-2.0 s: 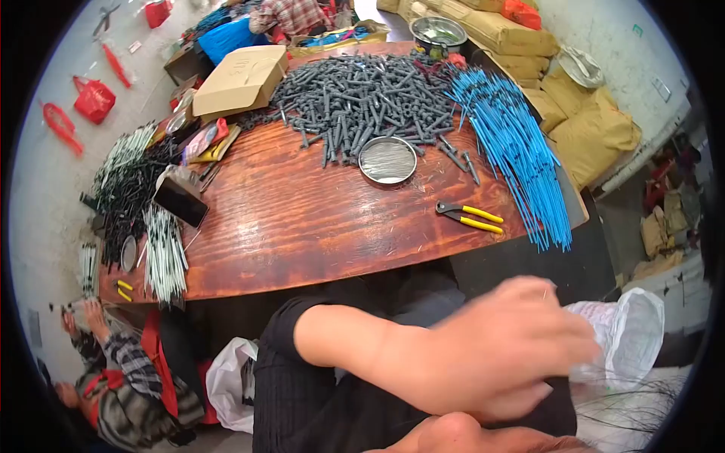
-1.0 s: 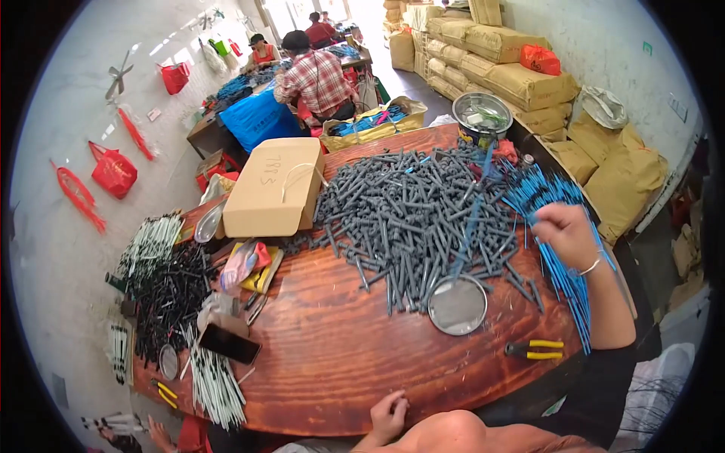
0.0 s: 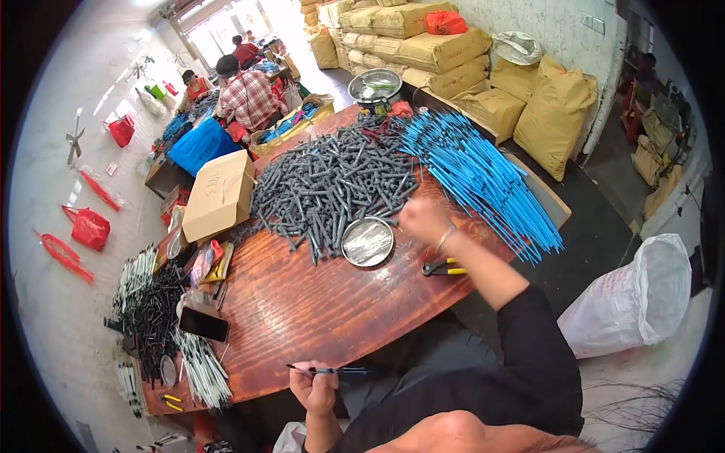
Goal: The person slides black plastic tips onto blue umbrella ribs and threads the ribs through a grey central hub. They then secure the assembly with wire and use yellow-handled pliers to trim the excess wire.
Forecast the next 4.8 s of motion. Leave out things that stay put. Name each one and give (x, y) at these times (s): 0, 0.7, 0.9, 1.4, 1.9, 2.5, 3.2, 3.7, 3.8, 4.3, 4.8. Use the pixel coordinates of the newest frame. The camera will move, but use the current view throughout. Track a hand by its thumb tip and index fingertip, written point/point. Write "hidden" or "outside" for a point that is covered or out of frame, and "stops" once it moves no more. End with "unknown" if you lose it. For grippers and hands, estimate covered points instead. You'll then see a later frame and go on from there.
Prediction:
bundle of blue umbrella ribs: (324, 370) (307, 349) (302, 338) (322, 327) (312, 337) (322, 295) (313, 323) (316, 322) (314, 321) (319, 314) (311, 333)
left hand: (318, 369)/(318, 363) (296, 345)/(296, 333) (295, 324)/(291, 312) (298, 323)/(299, 316) (298, 341)/(302, 333) (300, 302)/(302, 297) (298, 308)/(299, 306) (311, 322)/(315, 315) (311, 320)/(313, 312) (309, 315)/(306, 307) (297, 333)/(298, 326)
right hand: (407, 220)/(410, 223) (409, 148)/(414, 152) (373, 271)/(382, 278) (374, 284)/(377, 281) (428, 154)/(435, 153) (361, 294)/(368, 301) (343, 298)/(347, 302) (456, 142)/(457, 145) (450, 136)/(452, 138) (338, 313)/(343, 306) (440, 168)/(444, 170)

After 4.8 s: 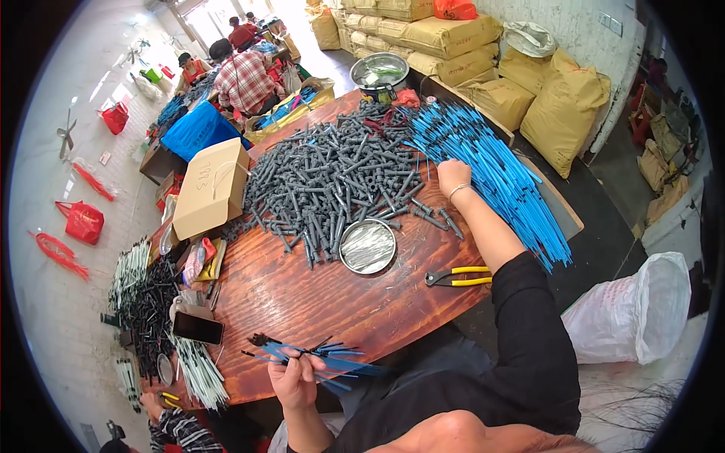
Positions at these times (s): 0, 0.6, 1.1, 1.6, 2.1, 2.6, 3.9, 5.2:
bundle of blue umbrella ribs: (306, 358) (290, 363) (305, 365) (298, 344) (284, 353) (298, 364) (278, 362) (354, 448)
left hand: (291, 358)/(292, 352) (281, 353)/(276, 343) (291, 373)/(287, 361) (300, 341)/(298, 322) (289, 344)/(284, 326) (284, 352)/(286, 349) (235, 353)/(269, 329) outside
right hand: (443, 167)/(447, 170) (366, 269)/(371, 267) (420, 181)/(422, 184) (450, 159)/(452, 158) (373, 282)/(369, 281) (345, 361)/(340, 360) (382, 282)/(395, 287) (406, 352)/(377, 310)

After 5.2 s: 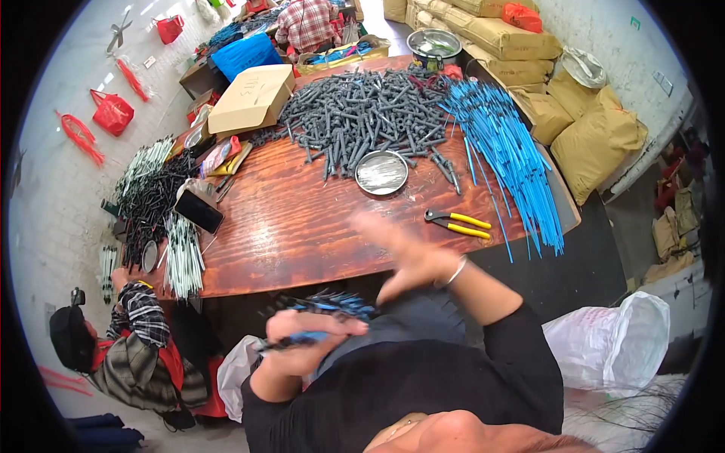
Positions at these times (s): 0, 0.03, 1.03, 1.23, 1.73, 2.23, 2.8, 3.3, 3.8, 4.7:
bundle of blue umbrella ribs: (317, 318) (323, 324) (372, 328) (365, 321) (358, 283) (349, 265) stops
left hand: (332, 343)/(334, 333) (341, 348)/(344, 339) (379, 343)/(384, 340) (377, 341)/(382, 337) (369, 290)/(373, 285) (358, 275)/(365, 265) stops
right hand: (395, 262)/(382, 206) (367, 316)/(339, 249) (378, 306)/(368, 284) (412, 303)/(406, 285) (394, 186)/(397, 185) (389, 175)/(390, 175) (376, 234)/(366, 230) (384, 240)/(367, 231) (382, 241)/(365, 233) (362, 250)/(345, 240)

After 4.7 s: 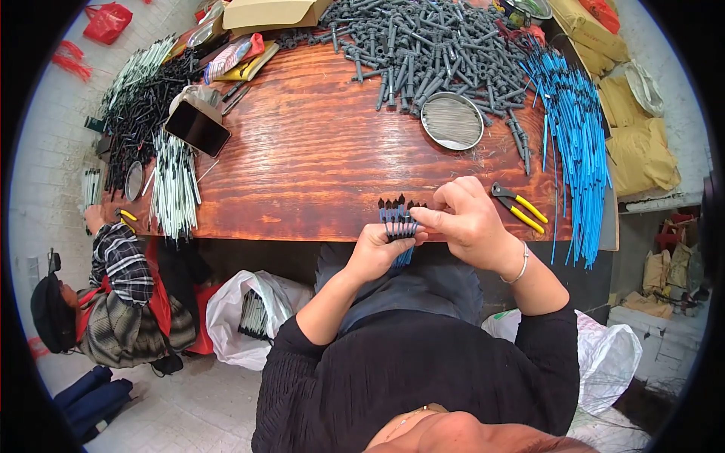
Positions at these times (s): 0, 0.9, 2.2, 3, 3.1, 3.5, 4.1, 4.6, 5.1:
bundle of blue umbrella ribs: (400, 224) (400, 227) (404, 233) (372, 260) (358, 280) (343, 307) (345, 320) (379, 341) (391, 283)
thin metal wire: (406, 217) (407, 217) (408, 220) (343, 280) (329, 329) (308, 350) (300, 384) (358, 403) (396, 316)
left hand: (412, 241)/(422, 233) (413, 242)/(425, 233) (389, 223)/(422, 233) (368, 271)/(386, 279) (357, 300)/(372, 299) (360, 327)/(363, 321) (348, 359)/(350, 356) (386, 366)/(395, 362) (404, 296)/(410, 287)
right hand: (433, 228)/(419, 214) (431, 223)/(419, 209) (447, 193)/(444, 184) (425, 222)/(422, 214) (415, 243)/(411, 237) (384, 285)/(384, 279) (398, 270)/(390, 261) (400, 279)/(376, 278) (462, 181)/(454, 175)

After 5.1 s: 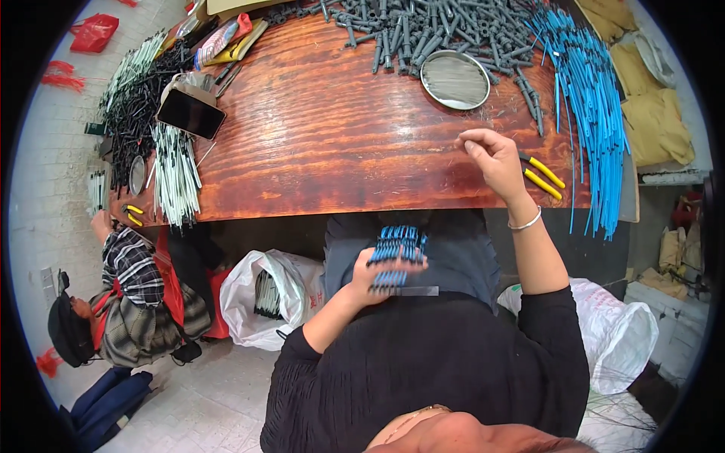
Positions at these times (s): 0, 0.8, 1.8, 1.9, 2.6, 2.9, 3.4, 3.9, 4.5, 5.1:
bundle of blue umbrella ribs: (398, 256) (394, 202) (396, 200) (395, 201) (398, 200) (399, 202) (399, 199) (399, 203) (399, 204) (394, 200)
thin metal wire: (403, 291) (396, 196) (399, 200) (399, 201) (402, 200) (402, 202) (400, 197) (402, 200) (401, 201) (398, 197)
left hand: (412, 269)/(418, 260) (379, 192)/(418, 203) (380, 198)/(416, 201) (382, 198)/(417, 201) (384, 196)/(419, 200) (385, 199)/(419, 201) (385, 198)/(418, 200) (385, 193)/(418, 196) (383, 193)/(418, 194) (369, 184)/(414, 190)
right hand: (469, 145)/(461, 139) (464, 79)/(467, 81) (460, 187)/(427, 170) (458, 187)/(427, 170) (439, 179)/(417, 168) (439, 185)/(409, 171) (445, 185)/(406, 167) (441, 183)/(402, 166) (416, 187)/(395, 176) (451, 176)/(438, 168)

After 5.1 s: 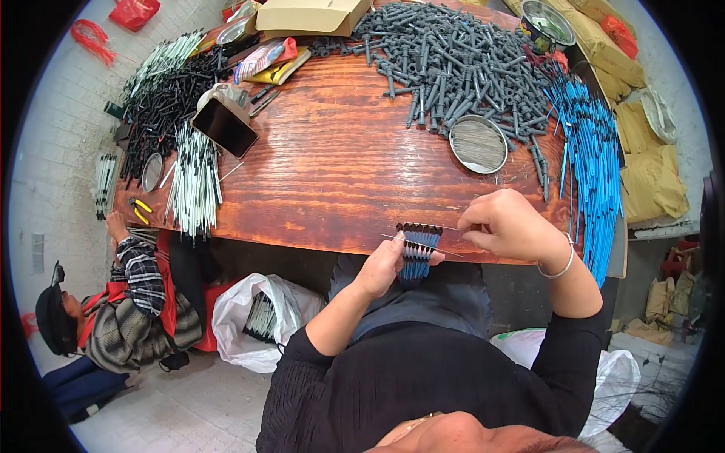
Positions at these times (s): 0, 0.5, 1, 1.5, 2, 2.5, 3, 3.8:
bundle of blue umbrella ribs: (417, 248) (421, 249) (423, 249) (404, 272) (379, 353) (412, 254) (412, 261) (419, 253)
thin metal wire: (420, 246) (424, 249) (428, 249) (378, 284) (337, 431) (414, 265) (420, 265) (431, 265)
thin metal wire: (434, 228) (435, 227) (422, 226) (397, 269) (354, 426) (413, 248) (415, 252) (418, 259)
left hand: (398, 232)/(434, 242) (393, 224)/(438, 242) (400, 225)/(442, 241) (417, 294)/(425, 281) (387, 394)/(396, 389) (430, 281)/(437, 272) (423, 280)/(416, 257) (429, 281)/(434, 266)
right hand: (472, 234)/(463, 227) (471, 233)/(466, 227) (458, 235)/(453, 224) (451, 276)/(448, 229) (425, 353)/(387, 275) (465, 217)/(468, 195) (395, 240)/(429, 243) (454, 201)/(459, 203)

